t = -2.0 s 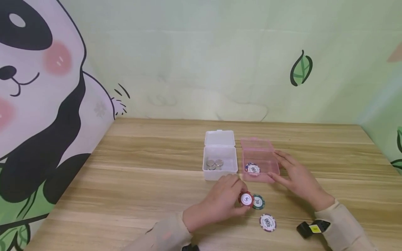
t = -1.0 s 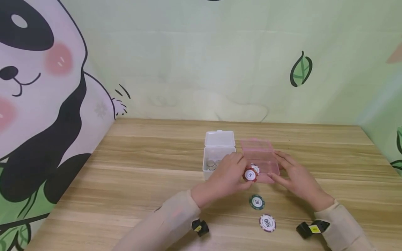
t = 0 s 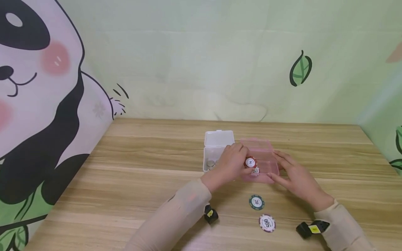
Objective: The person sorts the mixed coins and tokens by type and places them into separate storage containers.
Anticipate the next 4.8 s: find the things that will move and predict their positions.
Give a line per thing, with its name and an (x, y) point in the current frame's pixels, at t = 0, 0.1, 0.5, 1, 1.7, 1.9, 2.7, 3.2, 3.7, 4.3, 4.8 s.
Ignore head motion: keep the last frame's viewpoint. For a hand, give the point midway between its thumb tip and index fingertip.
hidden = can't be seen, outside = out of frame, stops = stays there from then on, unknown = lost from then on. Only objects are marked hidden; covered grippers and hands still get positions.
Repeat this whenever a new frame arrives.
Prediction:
left hand: (244, 160) (244, 160) (244, 160) (246, 159) (248, 158) (249, 157) (255, 177) (257, 192) (252, 194) stops

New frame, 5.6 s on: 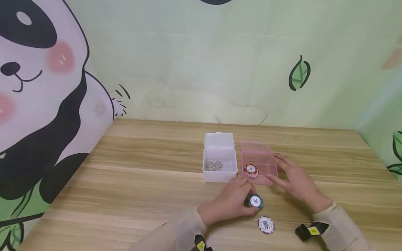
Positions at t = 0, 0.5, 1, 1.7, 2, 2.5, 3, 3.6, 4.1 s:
green poker chip: (255, 202) (257, 197) (256, 189) (251, 174) (252, 169) (254, 165) (256, 163) (256, 164) (264, 171)
left hand: (249, 196) (251, 191) (250, 185) (245, 170) (245, 166) (248, 162) stops

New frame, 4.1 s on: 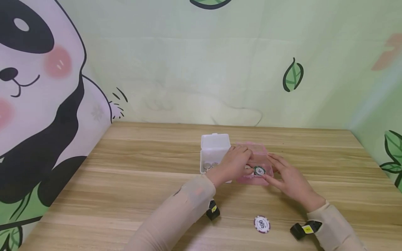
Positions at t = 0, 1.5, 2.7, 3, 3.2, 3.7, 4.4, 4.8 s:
white and purple poker chip: (262, 224) (262, 224) (262, 224) (262, 224) (262, 223) (262, 221) (262, 216) (254, 200)
left hand: (246, 162) (253, 175) (256, 218) (256, 218) (256, 218) (257, 215) (257, 209) (251, 195)

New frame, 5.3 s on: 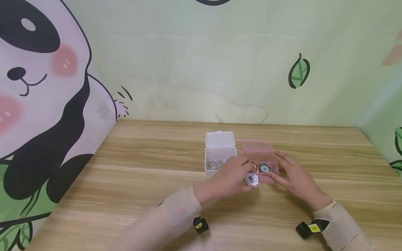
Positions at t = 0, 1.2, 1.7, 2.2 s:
white and purple poker chip: (252, 180) (250, 163) (252, 160) (256, 161)
left hand: (247, 175) (245, 161) (247, 158) (250, 158)

